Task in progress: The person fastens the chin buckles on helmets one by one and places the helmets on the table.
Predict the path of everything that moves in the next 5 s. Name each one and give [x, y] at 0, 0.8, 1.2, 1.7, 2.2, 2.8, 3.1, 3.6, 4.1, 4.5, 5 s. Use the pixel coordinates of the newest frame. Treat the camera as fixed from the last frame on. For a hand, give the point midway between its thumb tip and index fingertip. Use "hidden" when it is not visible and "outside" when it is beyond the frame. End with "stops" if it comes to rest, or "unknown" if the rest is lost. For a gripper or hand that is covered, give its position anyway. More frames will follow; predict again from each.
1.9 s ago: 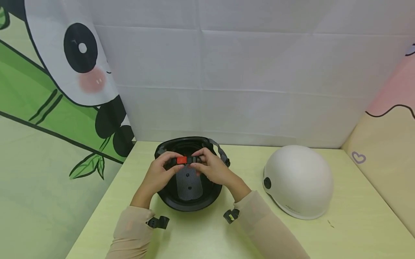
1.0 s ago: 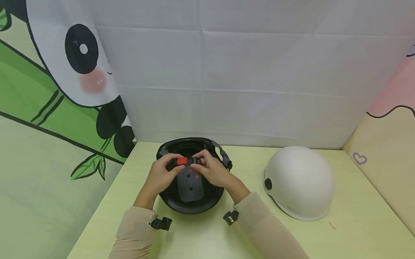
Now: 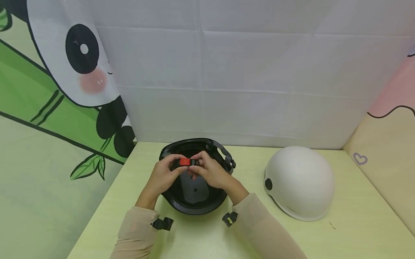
left hand: [181, 163] [179, 165] [175, 165] [172, 169] [163, 168] [159, 169] [156, 168] [149, 168] stops
right hand: [186, 164] [185, 165] [185, 166] [186, 172] [181, 183] [174, 191] [171, 195] [167, 200] [165, 204] stops

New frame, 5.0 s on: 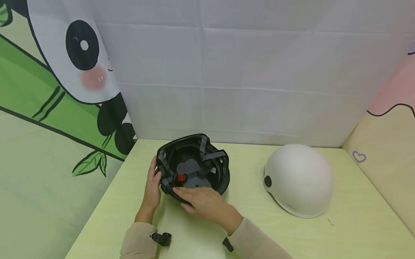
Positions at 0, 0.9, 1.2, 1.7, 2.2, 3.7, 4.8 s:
left hand: [153, 163] [160, 154] [162, 152] [166, 146] [171, 142] [166, 147] [165, 165]
right hand: [172, 197] [179, 188] [181, 187] [183, 181] [185, 178] [193, 172] [199, 166]

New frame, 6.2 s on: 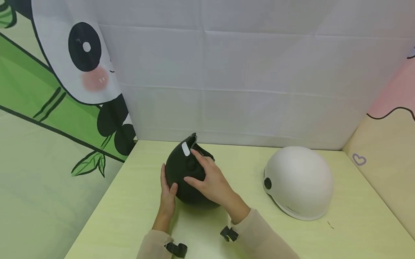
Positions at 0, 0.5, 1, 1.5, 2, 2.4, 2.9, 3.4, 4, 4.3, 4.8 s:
black helmet: [192, 171] [192, 172] [193, 172] [195, 172] [197, 172] [198, 172] [201, 173] [202, 172] [205, 171] [208, 170] [210, 170]
left hand: [165, 171] [167, 168] [168, 162] [172, 157] [172, 158] [170, 162] unknown
right hand: [183, 164] [186, 163] [192, 158] [197, 156] [203, 155] [206, 154] [211, 154] [211, 154] [196, 150] [200, 148] [207, 147]

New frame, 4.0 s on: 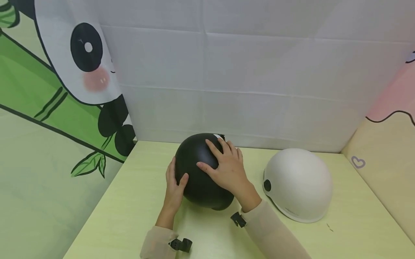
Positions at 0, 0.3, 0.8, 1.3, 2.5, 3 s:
black helmet: [206, 172] [209, 172] [211, 172] [212, 173] [212, 179] [211, 180]
right hand: [197, 151] [201, 150] [208, 149] [215, 151] [225, 161] [226, 164]

